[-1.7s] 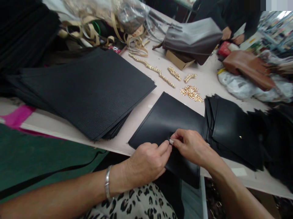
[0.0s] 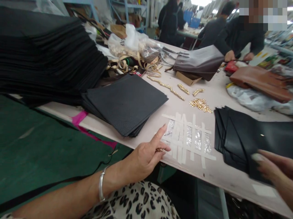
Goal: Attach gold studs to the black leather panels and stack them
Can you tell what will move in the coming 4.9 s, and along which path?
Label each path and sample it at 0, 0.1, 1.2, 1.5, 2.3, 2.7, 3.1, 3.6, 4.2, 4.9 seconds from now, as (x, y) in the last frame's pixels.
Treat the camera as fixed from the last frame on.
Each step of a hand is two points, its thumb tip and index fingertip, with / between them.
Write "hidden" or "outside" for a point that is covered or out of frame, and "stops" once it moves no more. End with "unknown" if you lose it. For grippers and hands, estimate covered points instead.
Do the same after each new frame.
black leather panel: (128, 102) (128, 102) (128, 102) (126, 106) (126, 108) (129, 116) (145, 120) (179, 139) (175, 142) (177, 140)
handful of small gold screws: (159, 150) (161, 149) (106, 134) (92, 130) (99, 131) (103, 131) hidden hidden hidden hidden
left hand: (161, 152)/(166, 126) (160, 150)/(165, 126) (119, 140)/(118, 117) (102, 124)/(101, 118) unknown

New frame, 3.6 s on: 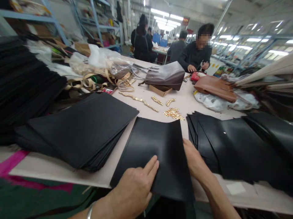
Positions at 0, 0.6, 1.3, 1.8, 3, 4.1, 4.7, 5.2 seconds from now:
black leather panel: (156, 158) (154, 160) (154, 158) (151, 154) (150, 152) stops
left hand: (140, 192)/(158, 163) (145, 186)/(156, 169) (150, 196)/(156, 169) (152, 197)/(156, 172) (151, 191)/(155, 171) (151, 193)/(155, 175) (150, 191)/(155, 174) (149, 187)/(155, 178)
right hand: (177, 143)/(174, 139) (167, 117)/(167, 119) (167, 115)/(167, 116) (160, 162)/(158, 164) (157, 162)/(157, 166) (158, 162)/(158, 166) (158, 161)/(158, 164) (156, 160)/(156, 161)

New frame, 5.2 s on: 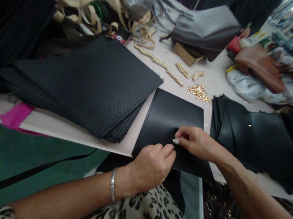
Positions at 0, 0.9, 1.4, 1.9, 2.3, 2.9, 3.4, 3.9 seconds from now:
black leather panel: (173, 129) (228, 147) (262, 139) (265, 140) (228, 131) stops
small gold stud: (174, 141) (229, 144) hidden hidden hidden hidden hidden hidden
handful of small gold screws: hidden hidden hidden (158, 156) (147, 164) (136, 163) (123, 163) hidden
left hand: (170, 161)/(175, 154) (185, 177)/(196, 174) (174, 162)/(178, 160) (162, 160)/(168, 142) (150, 165)/(158, 131) (135, 162)/(142, 129) (122, 158)/(132, 133) (89, 161)/(107, 133)
right hand: (177, 138)/(177, 139) (244, 157)/(245, 148) (256, 147)/(275, 140) (249, 146)/(253, 135) (192, 155)/(187, 144) (140, 162)/(137, 162) (128, 163)/(132, 163) (94, 163)/(95, 163)

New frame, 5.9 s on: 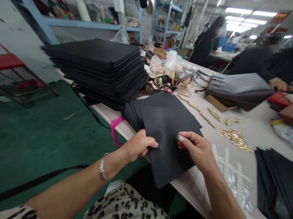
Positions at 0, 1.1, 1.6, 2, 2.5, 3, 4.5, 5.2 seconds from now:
black leather panel: (170, 143) (182, 151) outside (213, 182) (207, 176) (209, 175) (209, 170) (207, 167)
right hand: (178, 137)/(176, 136) (180, 151)/(180, 151) unknown

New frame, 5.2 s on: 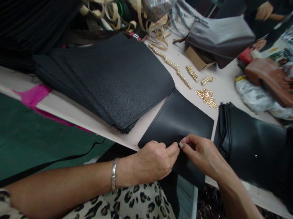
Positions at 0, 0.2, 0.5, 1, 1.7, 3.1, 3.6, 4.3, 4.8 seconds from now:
black leather panel: (119, 79) (119, 79) (119, 79) (119, 79) (119, 79) (119, 79) (119, 79) (119, 79) (127, 92)
small gold stud: (179, 144) (180, 144) (180, 144) (180, 144) (180, 144) hidden outside stops
handful of small gold screws: hidden hidden hidden hidden hidden hidden (172, 161) (87, 137) hidden
left hand: (171, 163)/(179, 150) (171, 164)/(179, 150) (172, 163)/(179, 151) (172, 161)/(179, 151) (171, 161)/(179, 151) (171, 157)/(181, 143) (162, 161)/(193, 140) (103, 135)/(105, 104) (63, 111)/(71, 93)

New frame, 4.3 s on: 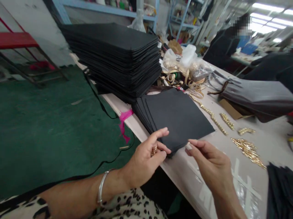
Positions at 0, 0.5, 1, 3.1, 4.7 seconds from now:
black leather panel: (179, 119) (175, 125) (174, 149) (219, 189) (237, 193)
left hand: (164, 151)/(168, 131) (151, 130)/(148, 119) (170, 156)/(164, 162) unknown
right hand: (187, 146)/(186, 143) (178, 118)/(177, 117) (181, 147)/(180, 145) (223, 196)/(221, 196) unknown

